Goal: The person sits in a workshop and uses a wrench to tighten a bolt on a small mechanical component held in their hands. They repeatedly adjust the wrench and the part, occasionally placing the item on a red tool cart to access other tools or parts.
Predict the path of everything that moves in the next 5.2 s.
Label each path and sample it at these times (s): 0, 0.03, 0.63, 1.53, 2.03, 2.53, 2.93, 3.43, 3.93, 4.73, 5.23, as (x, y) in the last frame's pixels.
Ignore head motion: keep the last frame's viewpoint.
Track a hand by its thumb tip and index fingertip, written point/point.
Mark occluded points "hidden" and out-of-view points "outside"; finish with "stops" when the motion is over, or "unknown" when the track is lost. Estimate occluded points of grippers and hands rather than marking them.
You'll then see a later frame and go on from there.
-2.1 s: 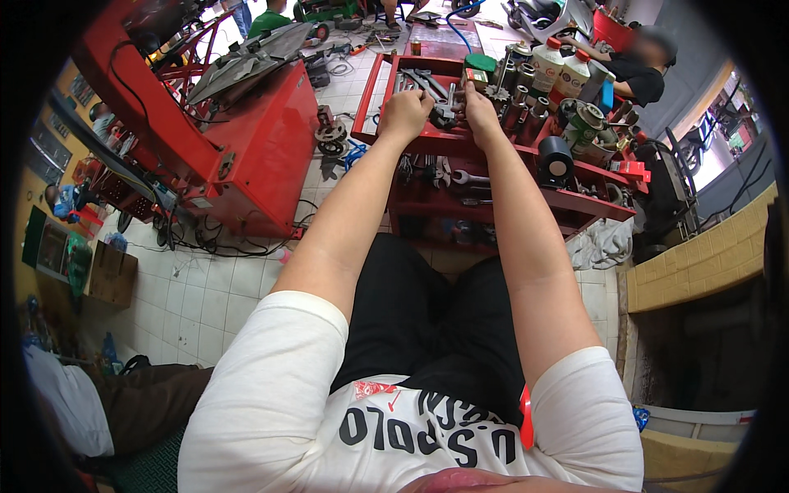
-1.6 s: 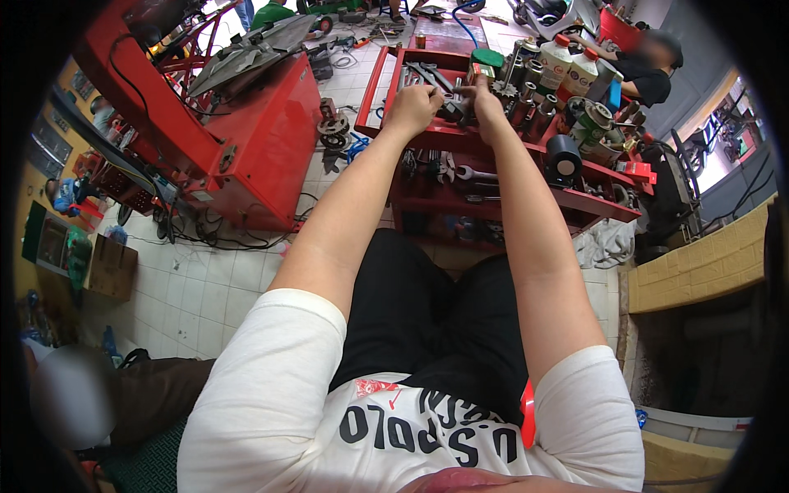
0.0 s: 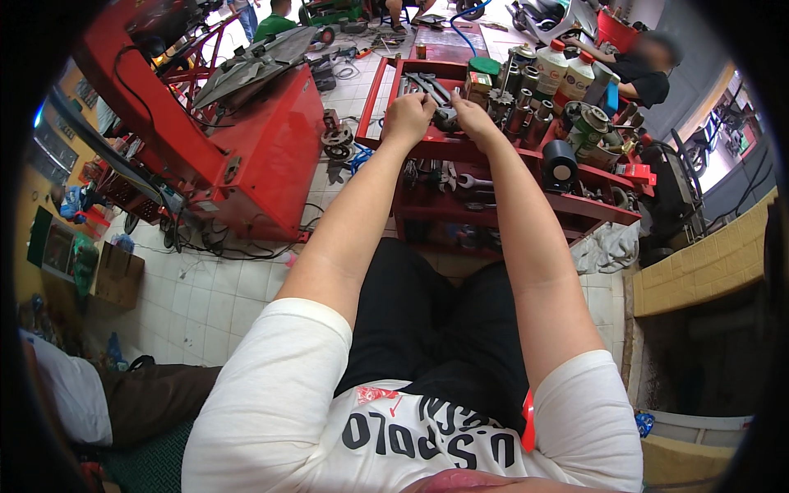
metal puller assembly with bolt: (445, 118) (443, 119) (450, 118) (437, 116) (445, 116) (450, 118) (443, 114) (426, 113) (430, 107) stops
left hand: (434, 96)/(427, 105) (434, 97)/(426, 106) (433, 99)/(427, 108) (429, 94)/(425, 99) (429, 98)/(426, 98) (441, 120)/(436, 113) (409, 98)/(407, 91) (406, 128)/(409, 110) (411, 109)/(411, 91) (420, 109)/(430, 92) (422, 110)/(430, 93)
right hand: (451, 90)/(446, 109) (447, 91)/(445, 112) (468, 84)/(447, 101) (442, 112)/(447, 112) (466, 100)/(463, 104) (466, 99)/(464, 104) (463, 98)/(463, 101) (438, 120)/(443, 116) (434, 116)/(442, 111) (435, 102)/(438, 108) (438, 102)/(442, 108)

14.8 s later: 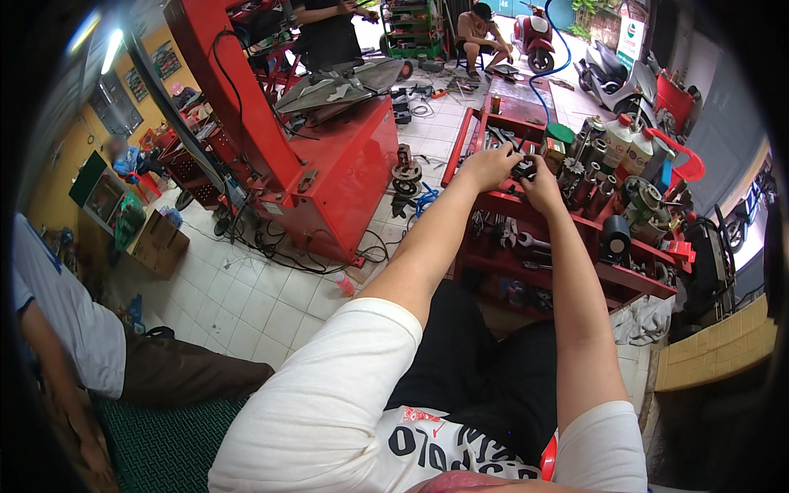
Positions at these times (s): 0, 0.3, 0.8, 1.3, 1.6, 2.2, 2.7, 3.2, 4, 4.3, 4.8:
left hand: (509, 174)/(519, 159) (508, 174)/(518, 159) (508, 174)/(518, 157) (509, 172)/(518, 156) (511, 171)/(521, 156) (515, 174)/(528, 165) (502, 169)/(501, 168) (504, 173)/(498, 163) (501, 175)/(498, 162) (502, 174)/(500, 160) (505, 170)/(498, 140)
right hand: (523, 179)/(527, 157) (522, 178)/(527, 157) (522, 179)/(527, 158) (523, 177)/(530, 163) (524, 177)/(531, 164) (523, 180)/(526, 176) (528, 180)/(528, 172) (517, 184)/(524, 181) stops

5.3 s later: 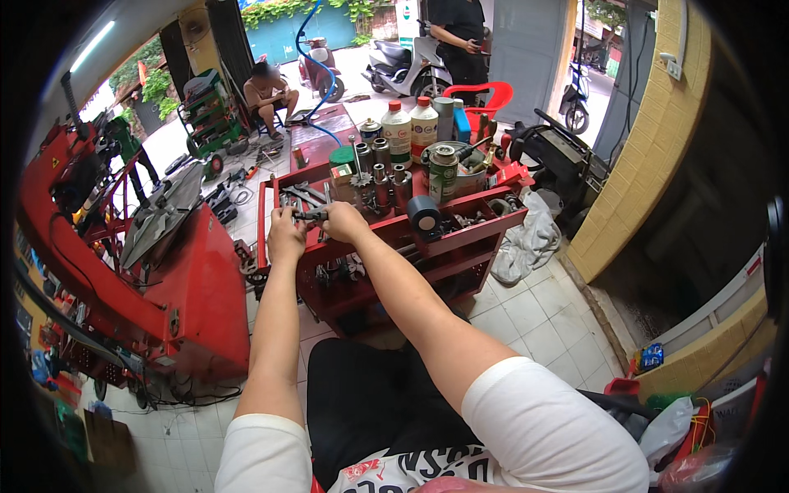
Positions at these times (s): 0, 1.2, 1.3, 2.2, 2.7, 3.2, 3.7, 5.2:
metal puller assembly with bolt: (313, 216) (337, 190) (337, 191) (328, 200) (321, 205) (318, 212) (308, 214) (316, 214)
left hand: (301, 222)/(295, 210) (308, 215)/(298, 220) (308, 215)/(299, 219) (311, 220)/(306, 214) (313, 213)/(304, 217) (313, 211)/(304, 216) (288, 204)/(293, 212) (303, 212)/(295, 216)
right hand: (323, 222)/(324, 218) (335, 195)/(337, 200) (335, 196)/(337, 200) (338, 207)/(341, 207) (333, 214)/(336, 212) (324, 222)/(329, 217) (305, 223)/(317, 223) (325, 201)/(328, 199)

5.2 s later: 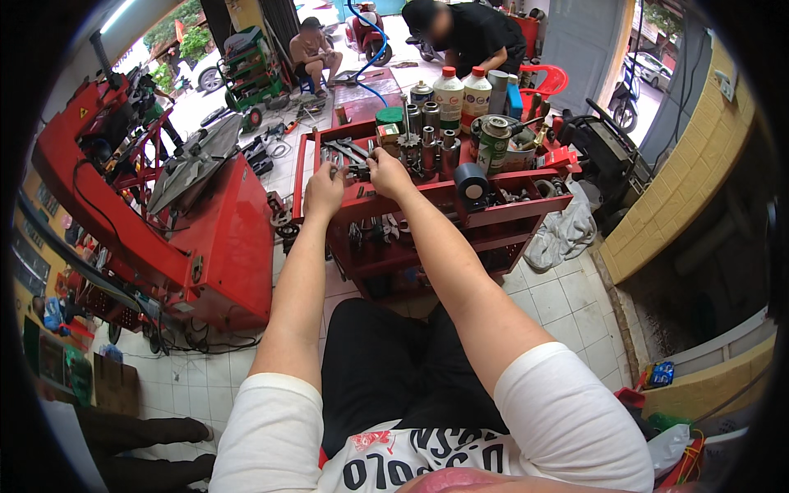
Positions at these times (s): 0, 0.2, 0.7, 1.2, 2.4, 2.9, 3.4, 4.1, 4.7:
left hand: (345, 167)/(336, 170) (345, 166)/(337, 170) (329, 158)/(333, 170) (318, 158)/(324, 170) (349, 164)/(344, 167) (346, 165)/(341, 168) (345, 170)/(348, 165) (347, 170)/(346, 168) (343, 164)/(338, 168)
right hand: (369, 159)/(372, 158) (368, 162)/(371, 158) (361, 171)/(365, 164) (358, 185)/(365, 174) (357, 183)/(369, 168) (359, 181)/(369, 167) (368, 177)/(366, 166) (370, 177)/(367, 164) (357, 181)/(365, 168)

